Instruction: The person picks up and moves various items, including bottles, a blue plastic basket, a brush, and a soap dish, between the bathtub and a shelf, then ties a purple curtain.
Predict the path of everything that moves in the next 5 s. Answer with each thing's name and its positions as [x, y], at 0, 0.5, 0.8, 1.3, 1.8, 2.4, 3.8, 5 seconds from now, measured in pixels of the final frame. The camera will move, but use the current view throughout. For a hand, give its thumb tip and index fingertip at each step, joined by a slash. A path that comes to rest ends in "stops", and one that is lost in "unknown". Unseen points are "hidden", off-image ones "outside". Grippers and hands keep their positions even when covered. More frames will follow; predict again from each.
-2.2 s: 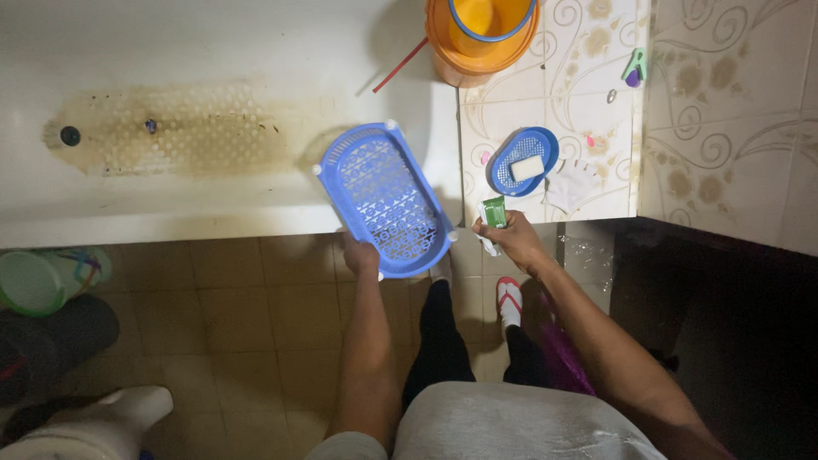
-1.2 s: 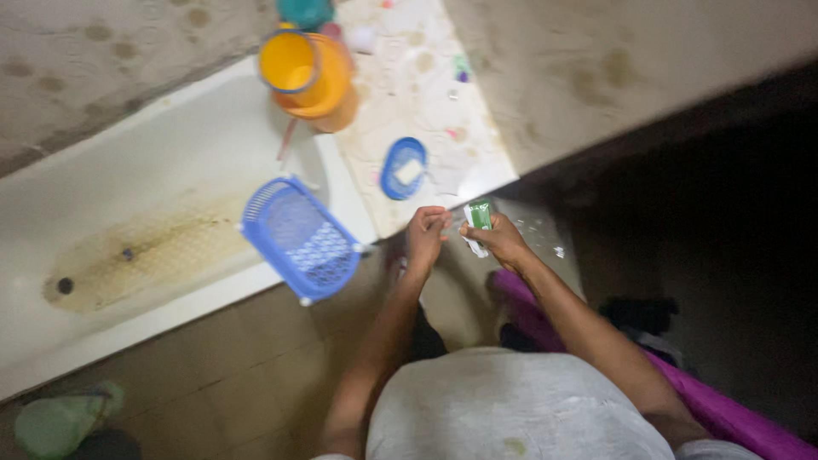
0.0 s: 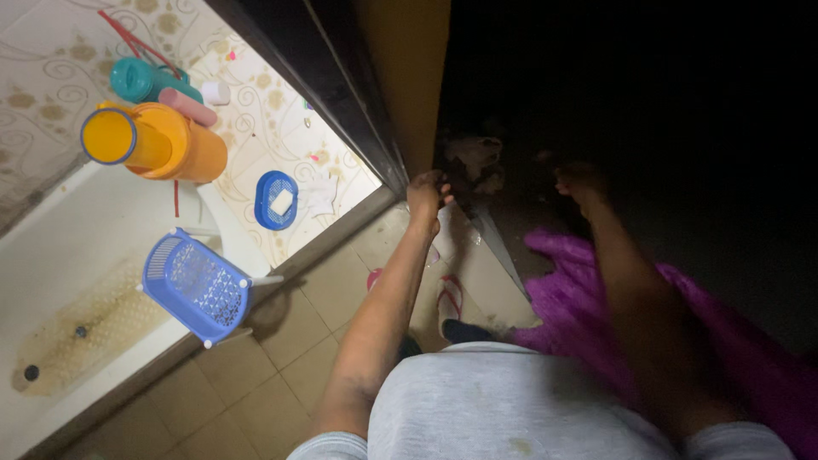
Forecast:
light green clothespin: [307, 88] [307, 88] [307, 88] [307, 88] [307, 88] [307, 88] [286, 139] [269, 166]
small purple plastic piece: [312, 99] [312, 99] [312, 99] [312, 99] [312, 99] [312, 99] [312, 99] [257, 164]
left hand: [436, 174]/[442, 171] [429, 171]/[435, 168] [419, 176]/[427, 171] [407, 197]/[422, 201] [273, 204]/[287, 203] [150, 165]/[170, 166] [188, 155]/[200, 157] [180, 160]/[197, 162]
right hand: [556, 168]/[558, 168] [552, 165]/[549, 162] [551, 165]/[547, 163] [477, 196]/[475, 197] [282, 199]/[285, 201] [221, 158]/[222, 158] [249, 120]/[250, 116] [212, 146]/[207, 140]

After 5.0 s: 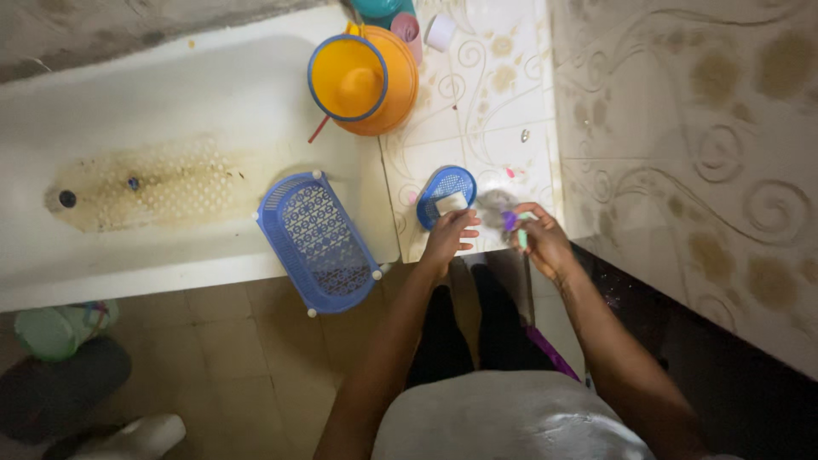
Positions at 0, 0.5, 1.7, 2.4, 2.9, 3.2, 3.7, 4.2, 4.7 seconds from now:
light green clothespin: [523, 233] [520, 257] [682, 403] [727, 376] [746, 352] [705, 402] [547, 428] outside outside
small purple plastic piece: [509, 221] [500, 251] [663, 359] [709, 336] hidden hidden hidden hidden hidden
left hand: [469, 215]/[473, 213] [493, 271]/[495, 271] [637, 405]/[635, 400] [643, 446]/[644, 443] [617, 457]/[617, 452] outside outside outside outside
right hand: [519, 224]/[515, 213] [519, 294]/[511, 286] [722, 419]/[707, 409] [766, 409]/[757, 394] [782, 377]/[773, 346] [746, 444]/[725, 417] outside outside outside

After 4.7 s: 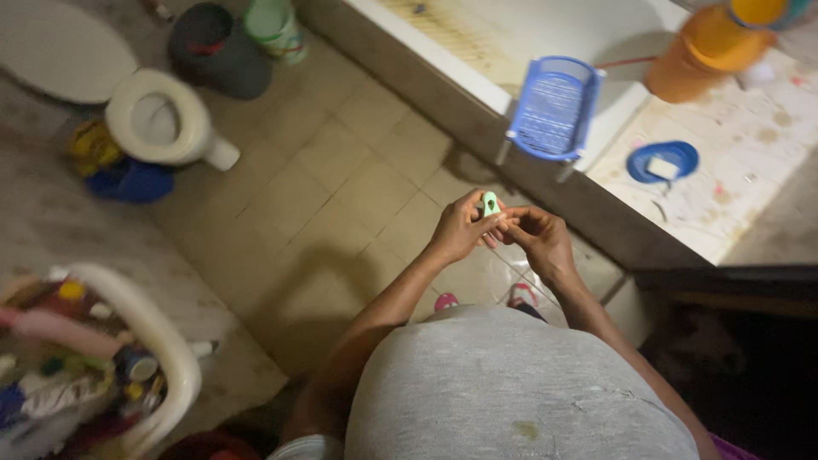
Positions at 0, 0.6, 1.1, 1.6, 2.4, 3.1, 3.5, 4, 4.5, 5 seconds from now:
light green clothespin: [491, 207] [439, 211] [384, 255] [250, 349] [140, 452] [148, 449] [115, 417] [115, 417] [115, 417] hidden
left hand: [500, 215]/[499, 208] [420, 230]/[393, 186] [360, 265]/[367, 261] [207, 368]/[227, 364] outside outside outside/[117, 459] [137, 311]/[207, 271] [296, 140]/[364, 129] [401, 40]/[460, 64]
right hand: [504, 224]/[501, 218] [454, 218]/[445, 214] [383, 259]/[378, 259] [206, 399]/[176, 385] outside outside [90, 446]/[100, 435] [216, 257]/[207, 273] [395, 107]/[371, 128] [490, 58]/[469, 67]

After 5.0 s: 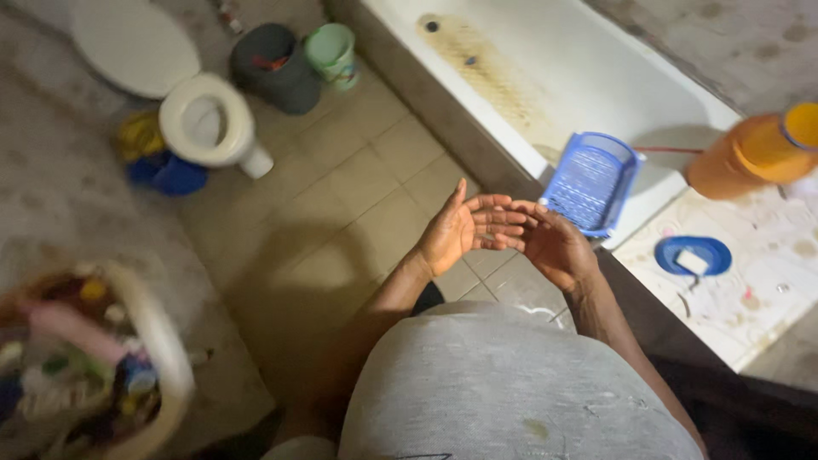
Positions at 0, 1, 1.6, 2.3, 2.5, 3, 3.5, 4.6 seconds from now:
yellow mug with blue rim: [790, 134] [790, 134] [790, 134] [783, 75] [760, 80] [781, 43] outside [813, 415]
orange lidded bucket: [741, 160] [741, 160] [741, 160] [753, 107] [752, 113] [769, 165] [804, 259] [743, 397]
left hand: [456, 180]/[510, 203] [612, 99]/[628, 144] [693, 131]/[699, 166] [730, 98]/[715, 99] [702, 109]/[703, 110] [674, 100]/[674, 106] [734, 165]/[737, 171] [683, 350]/[687, 343]
right hand: [542, 207]/[519, 206] [662, 163]/[640, 159] [770, 211]/[755, 211] [739, 141]/[738, 153] [731, 154]/[734, 158] [754, 219]/[758, 213] [754, 309]/[762, 308] [641, 404]/[646, 410]

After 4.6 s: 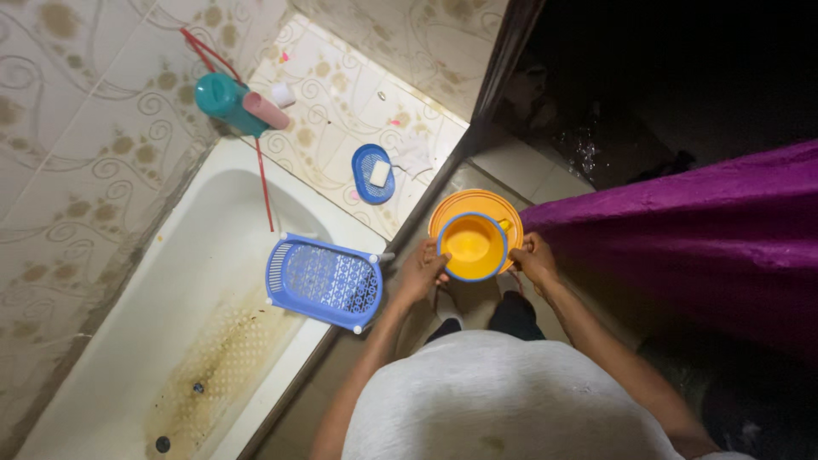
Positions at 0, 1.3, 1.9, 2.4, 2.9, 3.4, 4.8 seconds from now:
yellow mug with blue rim: [472, 247] [520, 169] [505, 150] [512, 127] stops
orange lidded bucket: [476, 226] [517, 176] [505, 159] [510, 133] stops
purple curtain: [690, 236] [690, 236] [690, 236] [690, 236] [690, 236] outside outside
left hand: [447, 255]/[441, 241] [446, 179]/[468, 186] [440, 180]/[463, 186] [444, 196]/[470, 203] [512, 166]/[521, 161] [775, 194]/[786, 50] outside
right hand: [510, 252]/[515, 245] [527, 204]/[527, 204] [511, 184]/[511, 183] [495, 217]/[489, 218] [565, 223]/[573, 207] outside outside

